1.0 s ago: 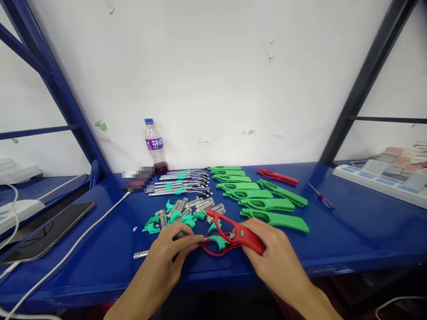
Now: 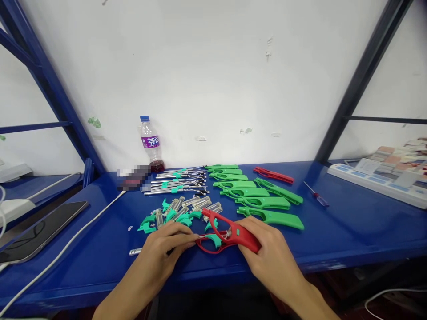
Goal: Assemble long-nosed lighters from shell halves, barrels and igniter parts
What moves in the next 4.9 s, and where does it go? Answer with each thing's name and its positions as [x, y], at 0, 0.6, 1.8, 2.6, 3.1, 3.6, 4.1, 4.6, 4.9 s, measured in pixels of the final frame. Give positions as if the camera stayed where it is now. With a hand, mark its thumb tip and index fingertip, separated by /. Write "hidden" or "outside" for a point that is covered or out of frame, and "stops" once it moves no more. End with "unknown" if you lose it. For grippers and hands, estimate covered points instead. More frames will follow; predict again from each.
red lighter shell half: [234, 230] [233, 231] [246, 232] [243, 228] [234, 230] [226, 237] [225, 240] [226, 240] [226, 243]
left hand: [194, 236]/[203, 241] [193, 235]/[203, 243] [192, 238]/[201, 243] [194, 238]/[200, 240] [191, 239]/[197, 234] [175, 232]/[170, 215] [191, 238]/[201, 238] stops
right hand: [241, 236]/[230, 235] [241, 238]/[229, 234] [246, 235]/[235, 228] [237, 234]/[238, 228] [236, 236]/[232, 216] [223, 247]/[219, 228] [219, 250]/[215, 232] [236, 234]/[229, 236] [234, 239]/[223, 230]

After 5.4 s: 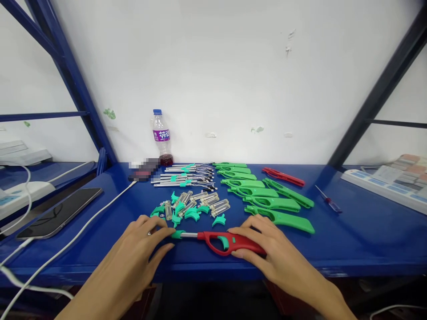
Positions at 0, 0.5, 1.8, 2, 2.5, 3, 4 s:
red long-nosed lighter: [216, 242] [218, 243] [229, 239] [229, 238] [223, 244] [222, 240] [224, 246]
left hand: [174, 236]/[177, 234] [190, 239]/[196, 239] [191, 236]/[201, 230] [193, 238]/[202, 230] [203, 247]/[214, 230] [189, 245]/[216, 229] [203, 245]/[214, 233]
right hand: [234, 251]/[226, 237] [239, 248]/[227, 234] [253, 237]/[245, 229] [253, 234]/[242, 231] [243, 249]/[233, 239] [239, 237]/[234, 234] [236, 245]/[233, 244]

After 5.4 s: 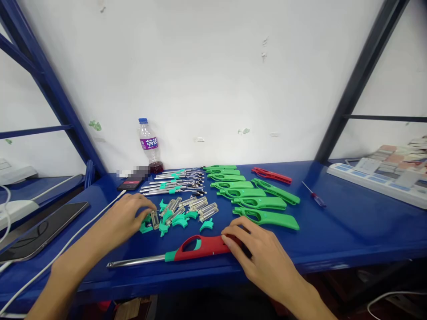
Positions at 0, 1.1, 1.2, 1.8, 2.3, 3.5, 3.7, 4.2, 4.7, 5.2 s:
red long-nosed lighter: [196, 248] [198, 248] [217, 245] [217, 245] [217, 245] [217, 245] [217, 245] [217, 245] [217, 245] [193, 248]
small screwdriver with clear purple and red handle: [313, 194] [313, 194] [313, 194] [316, 195] [333, 196] [267, 193] [267, 193] [266, 193] [260, 197] [246, 211]
right hand: [229, 236]/[221, 240] [228, 238]/[221, 236] [231, 238]/[221, 226] [317, 203]/[310, 194] [344, 199]/[341, 197] [281, 171]/[279, 168] [282, 172]/[278, 167] [285, 174]/[280, 156] [273, 176]/[267, 167] [245, 199]/[240, 202]

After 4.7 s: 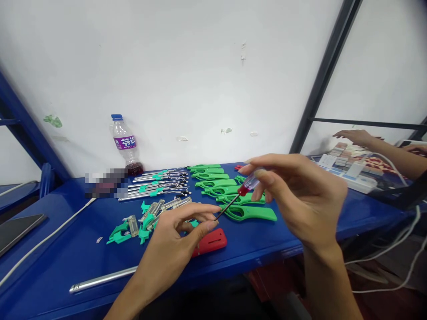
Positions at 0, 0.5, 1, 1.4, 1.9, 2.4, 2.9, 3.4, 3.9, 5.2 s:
red long-nosed lighter: [202, 245] [177, 252] [175, 250] [177, 249] [176, 250] [177, 250] [174, 252] [172, 253] [171, 252] [175, 250]
small screwdriver with clear purple and red handle: [241, 193] [230, 208] [229, 203] [229, 201] [229, 203] [231, 215] [230, 215] [226, 212] [224, 216] [228, 211]
left hand: [215, 219]/[222, 213] [218, 229]/[226, 231] [212, 229]/[224, 231] [217, 232]/[226, 232] [219, 230]/[230, 228] [218, 232]/[229, 232] [223, 233]/[228, 237] [217, 234]/[225, 233] [221, 234]/[226, 235] [221, 227]/[227, 226]
right hand: [252, 172]/[247, 163] [228, 196]/[223, 200] [225, 189]/[221, 193] [226, 186]/[216, 185] [228, 186]/[215, 186] [225, 203]/[224, 209] [220, 202]/[231, 206] [214, 190]/[244, 199] [217, 202]/[241, 204] [219, 197]/[231, 200]

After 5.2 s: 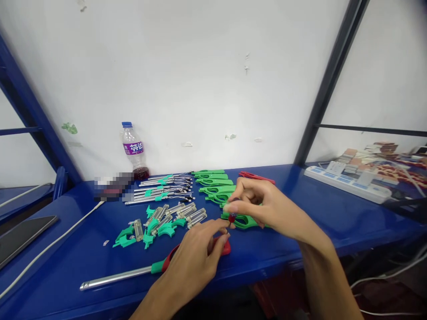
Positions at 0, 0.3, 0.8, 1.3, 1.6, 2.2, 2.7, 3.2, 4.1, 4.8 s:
red long-nosed lighter: [179, 255] [178, 258] [176, 258] [178, 256] [178, 256] [177, 256] [178, 257] [177, 256] [177, 256] [198, 246]
small screwdriver with clear purple and red handle: [232, 219] [231, 215] [228, 217] [229, 216] [231, 218] [230, 218] [234, 218] [229, 218] [232, 213] [296, 175]
left hand: [225, 234]/[231, 233] [224, 233]/[233, 230] [224, 235]/[232, 236] [222, 233]/[230, 236] [222, 232]/[231, 240] [222, 232]/[233, 236] [223, 232]/[234, 231] [222, 231]/[231, 235] [220, 233]/[229, 232] [187, 250]/[201, 236]
right hand: [224, 204]/[235, 207] [232, 194]/[225, 195] [232, 191]/[224, 203] [227, 199]/[228, 208] [229, 198]/[221, 203] [227, 203]/[228, 209] [226, 200]/[239, 211] [222, 207]/[243, 209] [216, 209]/[234, 211] [301, 163]/[303, 172]

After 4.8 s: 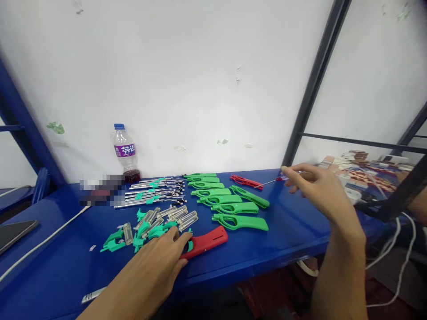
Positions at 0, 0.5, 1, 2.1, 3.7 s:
red long-nosed lighter: [188, 249] [186, 250] [172, 221] [188, 205] [244, 164]
small screwdriver with clear purple and red handle: [278, 180] [280, 189] [282, 197] [282, 197] hidden
left hand: [178, 253]/[192, 239] [176, 261]/[190, 246] [161, 230]/[173, 210] [156, 204]/[167, 196] [182, 220]/[186, 225]

